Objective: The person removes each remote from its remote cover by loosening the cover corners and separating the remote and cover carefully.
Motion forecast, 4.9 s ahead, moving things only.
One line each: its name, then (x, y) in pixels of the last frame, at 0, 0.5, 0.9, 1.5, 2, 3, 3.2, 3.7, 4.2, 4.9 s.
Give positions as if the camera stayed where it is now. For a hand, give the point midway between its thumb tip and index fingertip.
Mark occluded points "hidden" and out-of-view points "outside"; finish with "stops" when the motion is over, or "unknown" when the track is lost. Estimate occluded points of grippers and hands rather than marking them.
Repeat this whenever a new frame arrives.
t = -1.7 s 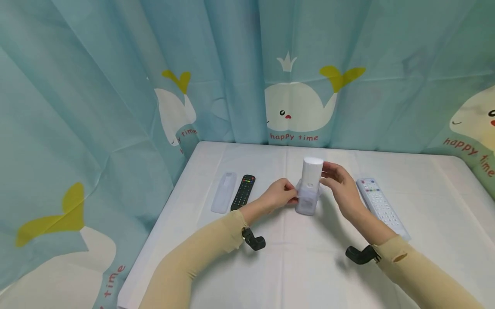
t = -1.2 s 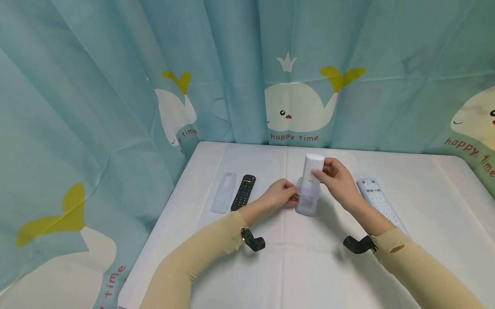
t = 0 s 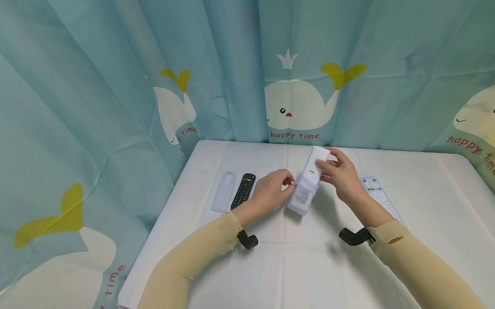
translucent silicone remote cover: (302, 197) (303, 198) (301, 199) (303, 202) (302, 202) (298, 215) (299, 218) (301, 202) stops
left hand: (293, 185) (297, 185) (296, 185) (292, 191) (293, 190) (309, 197) (309, 203) (294, 190) (289, 190) (289, 196)
right hand: (321, 154) (321, 156) (320, 159) (320, 159) (320, 159) (313, 162) (312, 163) (320, 158) stops

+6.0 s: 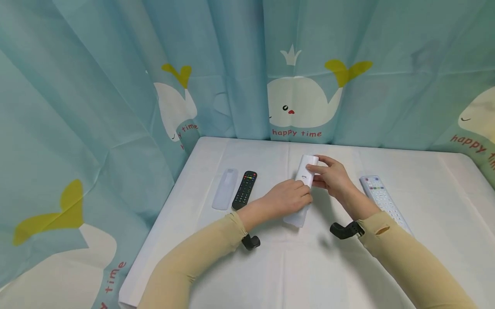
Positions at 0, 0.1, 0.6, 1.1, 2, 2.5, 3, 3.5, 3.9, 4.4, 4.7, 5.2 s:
white remote control: (305, 178) (305, 179) (310, 181) (310, 179) (311, 179) (307, 177) (308, 179) (318, 168) (319, 168) (318, 169) (317, 169) (314, 170)
translucent silicone remote cover: (296, 217) (298, 219) (301, 203) (299, 201) (301, 204) (296, 217) (299, 216) (305, 199) (305, 202) (302, 208) stops
left hand: (307, 199) (308, 201) (293, 191) (290, 192) (295, 190) (309, 205) (308, 203) (298, 201) (300, 201) (303, 198) stops
right hand: (312, 161) (311, 161) (322, 155) (321, 154) (324, 153) (315, 158) (319, 154) (331, 144) (332, 144) (330, 146) (325, 149) (321, 151)

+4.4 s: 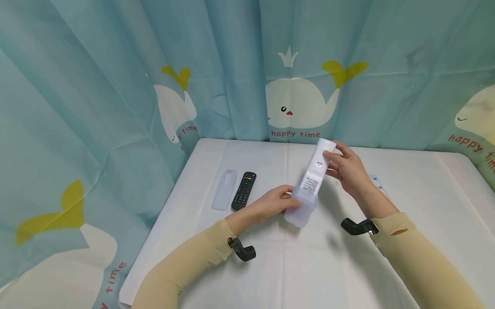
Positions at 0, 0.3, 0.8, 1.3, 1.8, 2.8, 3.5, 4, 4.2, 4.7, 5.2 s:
white remote control: (316, 169) (315, 169) (312, 170) (310, 170) (311, 172) (310, 173) (312, 171) (312, 170) (312, 169) (310, 168) (314, 159)
translucent silicone remote cover: (301, 208) (300, 206) (299, 209) (297, 212) (297, 214) (296, 217) (293, 214) (293, 220) (295, 220) (290, 220) (288, 217)
left hand: (301, 198) (301, 195) (301, 197) (299, 198) (300, 204) (300, 204) (297, 199) (299, 204) (299, 204) (295, 203) (291, 204)
right hand: (327, 146) (323, 149) (319, 151) (319, 150) (318, 153) (317, 153) (319, 150) (320, 149) (320, 149) (317, 147) (326, 137)

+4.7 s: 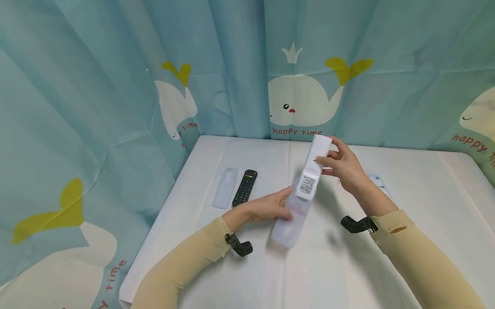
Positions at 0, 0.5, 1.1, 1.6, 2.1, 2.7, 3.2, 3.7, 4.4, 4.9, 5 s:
white remote control: (312, 167) (317, 158) (326, 153) (321, 163) (316, 170) (312, 180) (308, 183) (305, 186) (305, 193) stops
translucent silicone remote cover: (292, 219) (290, 216) (282, 206) (274, 200) (271, 198) (271, 189) (278, 187) stops
left hand: (297, 202) (293, 204) (281, 193) (271, 189) (268, 187) (269, 178) (276, 177) (276, 182) (274, 183) stops
right hand: (320, 146) (329, 136) (332, 144) (324, 161) (320, 172) (319, 182) (315, 186) (310, 192) (312, 197) (313, 200) (314, 202)

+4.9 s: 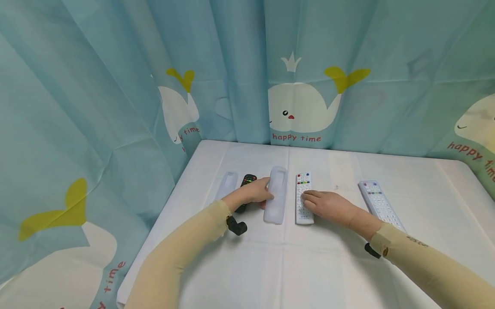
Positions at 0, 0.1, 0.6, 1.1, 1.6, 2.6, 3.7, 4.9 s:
white remote control: (304, 198) (304, 198) (310, 188) stops
white remote in translucent cover: (381, 207) (381, 207) (381, 207) (381, 207) (381, 207) (381, 207) (385, 206) (358, 171)
left hand: (273, 189) (273, 189) (271, 183) (293, 187) (322, 217) (368, 210) (375, 207) (346, 170)
right hand: (311, 204) (312, 206) (316, 204) (339, 193) (367, 186) (393, 198) (385, 203) (356, 173)

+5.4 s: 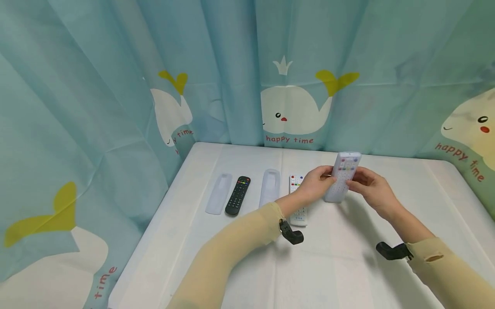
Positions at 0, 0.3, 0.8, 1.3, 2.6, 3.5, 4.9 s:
white remote in translucent cover: (342, 178) (341, 180) (341, 179) (342, 182) (344, 205) (336, 199) (346, 181)
left hand: (337, 173) (336, 177) (336, 177) (334, 179) (337, 199) (334, 194) (344, 171)
right hand: (348, 175) (346, 178) (346, 178) (347, 183) (352, 195) (344, 191) (351, 182)

